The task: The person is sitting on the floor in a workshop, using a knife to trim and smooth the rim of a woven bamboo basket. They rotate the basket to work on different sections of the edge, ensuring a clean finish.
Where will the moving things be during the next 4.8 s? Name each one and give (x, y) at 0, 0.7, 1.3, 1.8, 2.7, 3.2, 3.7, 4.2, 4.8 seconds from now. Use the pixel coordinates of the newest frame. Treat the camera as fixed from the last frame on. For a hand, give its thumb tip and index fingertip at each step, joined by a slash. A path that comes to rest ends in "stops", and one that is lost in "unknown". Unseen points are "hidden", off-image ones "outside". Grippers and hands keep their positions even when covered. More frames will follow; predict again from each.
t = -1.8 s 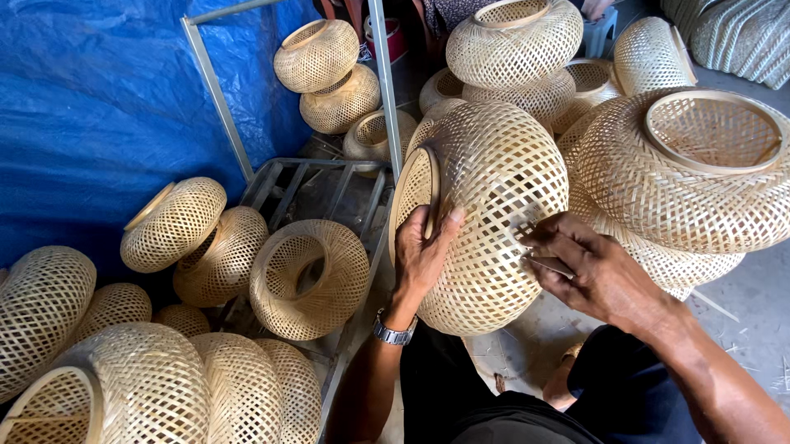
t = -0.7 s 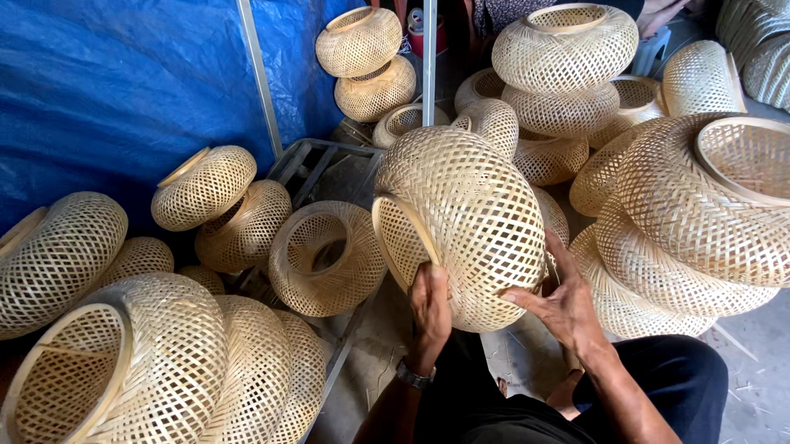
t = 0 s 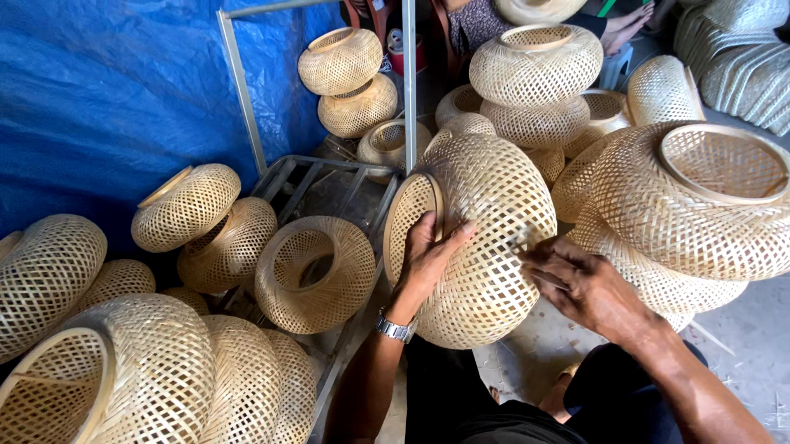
round woven bamboo basket: (472, 239) (464, 260) (459, 260) (462, 270) (484, 234) (522, 247) (546, 254) (534, 258) (480, 270)
knife with wooden handle: (555, 281) (567, 296) (569, 319) (563, 342) (549, 363) (556, 367) (560, 361) (608, 364) (561, 330)
left hand: (469, 231)/(464, 218) (470, 242)/(468, 229) (469, 275)/(457, 263) (380, 225)/(419, 227) (459, 212)/(453, 197) (500, 224)/(495, 208) (522, 239)/(518, 223) (511, 254)/(507, 234) (461, 282)/(459, 260)
right hand: (538, 289)/(517, 266) (527, 304)/(508, 281) (528, 289)/(550, 241) (516, 335)/(550, 270) (543, 354)/(532, 351) (543, 361)/(535, 353) (548, 354)/(540, 354) (594, 351)/(575, 344) (563, 283)/(539, 298)

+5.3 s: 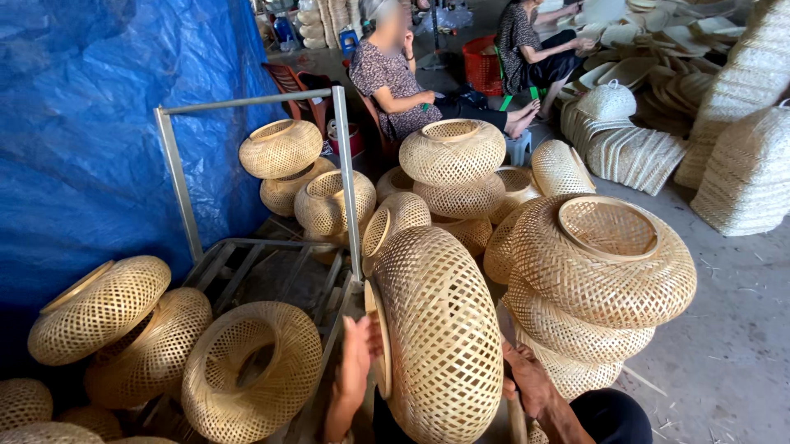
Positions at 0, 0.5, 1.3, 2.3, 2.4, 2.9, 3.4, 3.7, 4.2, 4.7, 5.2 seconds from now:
round woven bamboo basket: (434, 335) (457, 300) (423, 249) (440, 290) (443, 294) (446, 298) (441, 268) (437, 257) (440, 264) (440, 270) (410, 272)
knife with wooden handle: (512, 376) (536, 362) (546, 373) (524, 326) (535, 335) (535, 339) (567, 334) (555, 327) (531, 314) (531, 312) (556, 342)
left hand: (345, 317)/(379, 316) (393, 262)/(409, 252) (395, 236)/(391, 222) (438, 256)/(441, 244) (442, 260)/(443, 248) (447, 263)/(446, 255) (430, 250)/(424, 227) (430, 256)/(422, 242) (433, 269)/(428, 248) (432, 271)/(430, 250) (424, 273)/(416, 258)
right hand: (499, 340)/(489, 362) (530, 323)/(513, 338) (526, 349)/(516, 342) (514, 338)/(489, 303) (513, 346)/(491, 305) (507, 347)/(498, 312) (535, 313)/(530, 303) (522, 312)/(519, 301) (496, 334)/(488, 291) (496, 332)/(488, 285) (515, 339)/(513, 299)

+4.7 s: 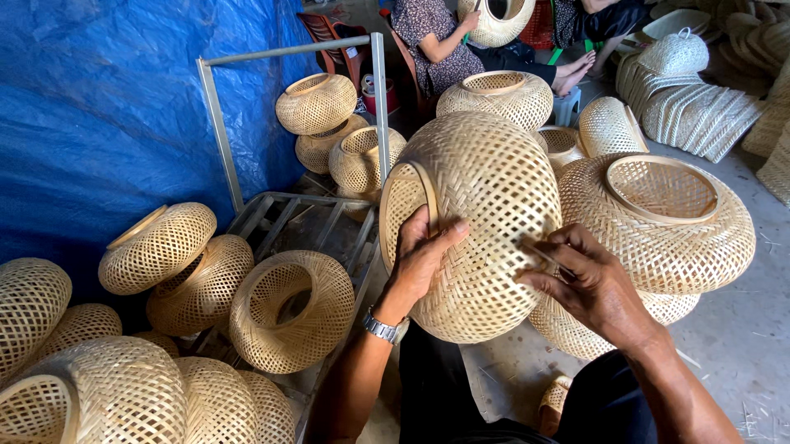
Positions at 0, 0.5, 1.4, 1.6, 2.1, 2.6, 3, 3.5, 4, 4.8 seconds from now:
round woven bamboo basket: (472, 227) (441, 229) (448, 231) (448, 231) (447, 239) (445, 232) (443, 248) (439, 257) stops
knife with wooden handle: (563, 271) (586, 304) (601, 303) (603, 302) (599, 314) (596, 322) (553, 316) (544, 327) (535, 315) (528, 313)
left hand: (463, 227)/(462, 207) (455, 230)/(447, 216) (480, 247)/(465, 213) (478, 248)/(465, 211) (476, 248)/(463, 214) (458, 263)/(446, 228) (455, 296)/(443, 261) (432, 297)/(427, 282) (434, 264)/(432, 251) (439, 267)/(437, 257)
right hand: (524, 289)/(520, 243) (543, 299)/(545, 261) (518, 305)/(495, 246) (521, 303)/(494, 253) (575, 258)/(572, 232) (558, 285)/(562, 260) (509, 286)/(524, 231) (491, 315)/(514, 244) (500, 311)/(514, 297) (495, 314)/(504, 294)

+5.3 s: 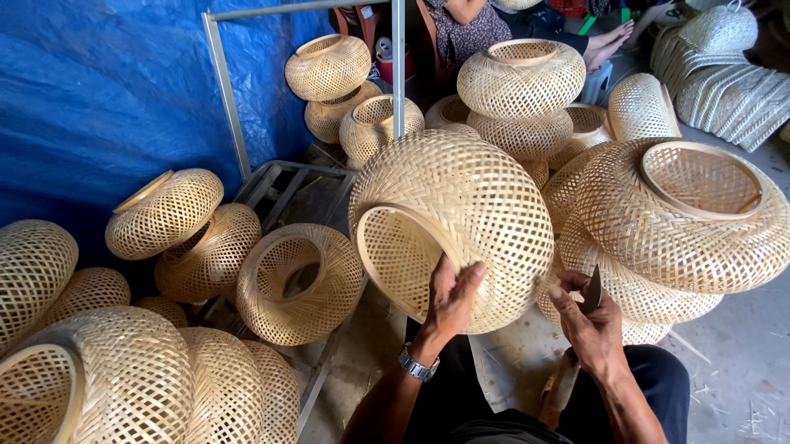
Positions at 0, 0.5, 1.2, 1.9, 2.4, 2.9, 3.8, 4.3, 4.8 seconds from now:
round woven bamboo basket: (451, 231) (428, 223) (452, 245) (465, 259) (499, 229) (541, 227) (583, 202) (558, 207) (539, 205)
knife with wooden handle: (576, 333) (573, 311) (583, 316) (576, 355) (590, 384) (565, 382) (642, 343) (642, 334) (650, 320)
left hand: (483, 263)/(471, 231) (494, 290)/(483, 275) (475, 336)/(478, 334) (462, 271)/(457, 240) (491, 217)/(494, 207) (469, 212)/(482, 207) (433, 245)/(427, 198) (418, 244)/(426, 215) (405, 242)/(426, 222)
right hand: (554, 293)/(558, 281) (534, 278)/(558, 246) (537, 300)/(556, 233) (539, 322)/(561, 270) (580, 366)/(577, 358) (581, 311)/(553, 314) (667, 312)/(650, 302) (645, 307)/(640, 301) (634, 296)/(637, 287)

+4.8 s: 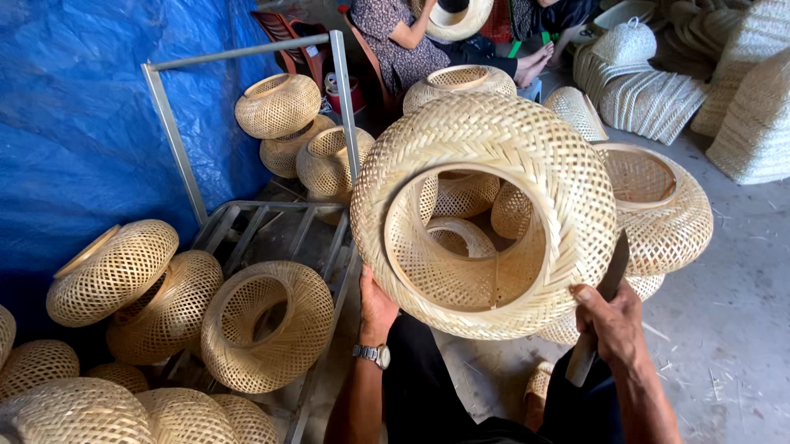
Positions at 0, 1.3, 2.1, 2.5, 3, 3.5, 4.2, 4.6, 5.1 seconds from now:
round woven bamboo basket: (484, 215) (441, 268) (387, 291) (372, 283) (368, 283) (379, 287) (379, 298) (384, 304) (382, 309)
knife with wooden handle: (597, 308) (563, 275) (507, 269) (537, 303) (538, 345) (499, 330) (470, 316) (466, 315) (467, 308)
left hand: (363, 267)/(383, 245) (357, 346)/(377, 331) (434, 305)/(447, 292) (389, 273)/(399, 258) (392, 283)/(388, 271) (425, 293)/(422, 288) (443, 308)/(443, 303) (444, 309)/(439, 297) (450, 303)/(449, 290)
right hand: (579, 288)/(582, 279) (517, 264)/(525, 251) (442, 273)/(448, 214) (514, 276)/(514, 286) (521, 317)/(520, 331) (482, 322)/(480, 323) (477, 335)/(470, 311) (470, 328)/(474, 311) (476, 330)/(484, 316)

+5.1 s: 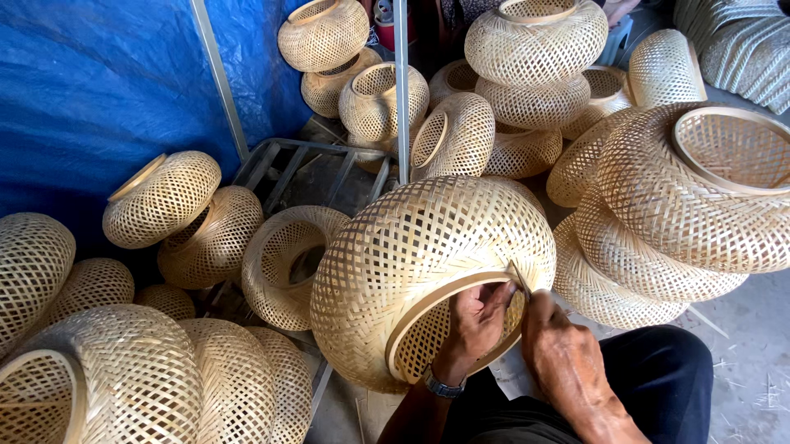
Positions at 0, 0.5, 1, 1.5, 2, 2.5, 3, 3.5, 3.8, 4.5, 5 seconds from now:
round woven bamboo basket: (432, 281) (432, 285) (443, 276) (456, 270) (457, 270) (458, 269) (458, 274) (459, 274) (458, 275) (468, 276) (465, 277)
knife with wooden handle: (526, 291) (525, 285) (552, 301) (586, 332) (570, 309) (594, 315) (579, 303) (576, 302) (580, 303) (592, 297) (631, 364)
left hand: (509, 285)/(510, 271) (512, 282)/(511, 270) (500, 286)/(496, 266) (496, 289)/(491, 267) (508, 285)/(499, 266) (512, 292)/(506, 276) (517, 297)/(509, 281) (525, 298)/(514, 275) (528, 298)/(515, 274) (526, 301)/(515, 271) (527, 299)/(509, 265)
right hand: (533, 317)/(545, 303) (538, 312)/(541, 297) (535, 316)/(518, 291) (539, 310)/(530, 309) (550, 310)/(536, 296) (601, 326)/(583, 319) (570, 308)/(560, 296) (575, 319)/(585, 303) (571, 317)/(573, 307) (579, 298)/(572, 304) (566, 310)/(570, 331)

